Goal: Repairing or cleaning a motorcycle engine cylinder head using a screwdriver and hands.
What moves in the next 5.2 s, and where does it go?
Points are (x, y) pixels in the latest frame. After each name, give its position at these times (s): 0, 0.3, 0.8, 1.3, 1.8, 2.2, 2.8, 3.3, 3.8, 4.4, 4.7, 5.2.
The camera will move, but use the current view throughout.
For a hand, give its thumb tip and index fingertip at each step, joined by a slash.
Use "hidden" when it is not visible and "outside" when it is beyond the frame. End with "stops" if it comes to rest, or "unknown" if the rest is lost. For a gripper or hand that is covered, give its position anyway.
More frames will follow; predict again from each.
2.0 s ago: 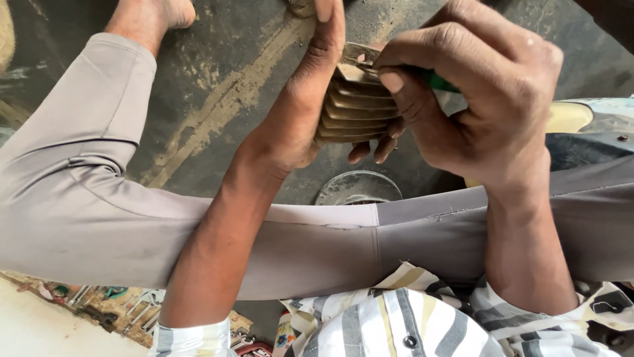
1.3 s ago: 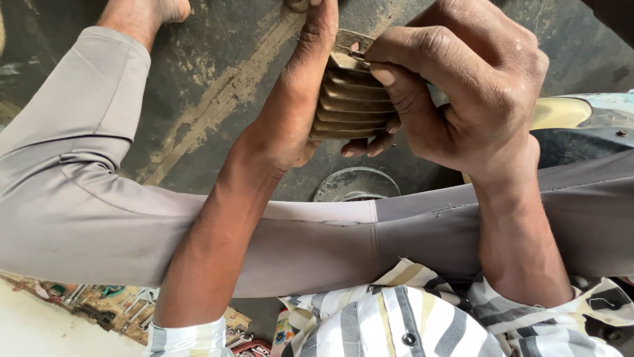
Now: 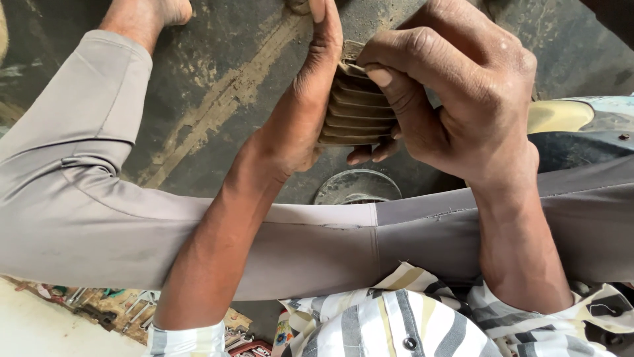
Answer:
finned metal cylinder head: (358, 101) (358, 100) (358, 96) (361, 98) (361, 94) (362, 92) (350, 98) (349, 106) (350, 111) (354, 123) (365, 119) (360, 117)
left hand: outside/(393, 100) outside outside/(390, 102) (298, 1)/(379, 107) outside/(401, 81) outside/(391, 89) outside/(382, 78) (298, 10)/(382, 92) (293, 19)/(379, 104) (306, 27)/(381, 118) (325, 28)/(390, 119) (305, 23)/(389, 113)
right hand: (386, 66)/(380, 54) (382, 65)/(376, 53) (392, 64)/(387, 52) (389, 60)/(385, 53) (388, 55)/(384, 48) (390, 38)/(389, 31) (379, 60)/(370, 35) (370, 74)/(355, 49) (386, 76)/(369, 62) (380, 80)/(361, 69) (374, 80)/(365, 68) (378, 67)/(365, 56)

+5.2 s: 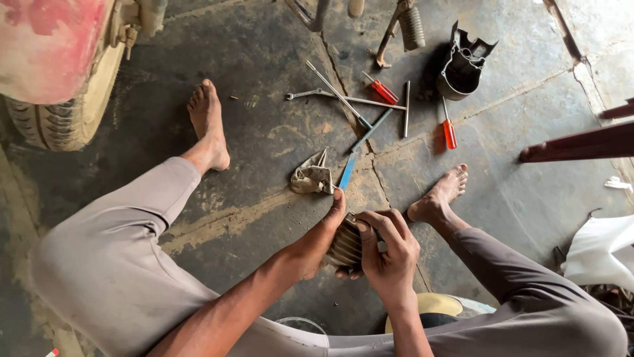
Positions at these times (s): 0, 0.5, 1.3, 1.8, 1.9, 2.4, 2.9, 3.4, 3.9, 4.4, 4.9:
left hand: (335, 189)/(361, 248) (343, 191)/(358, 253) (334, 184)/(358, 244) (332, 186)/(348, 250) (331, 185)/(352, 249) (326, 180)/(356, 240) (327, 180)/(353, 242) (332, 181)/(354, 241) (338, 182)/(356, 238) stops

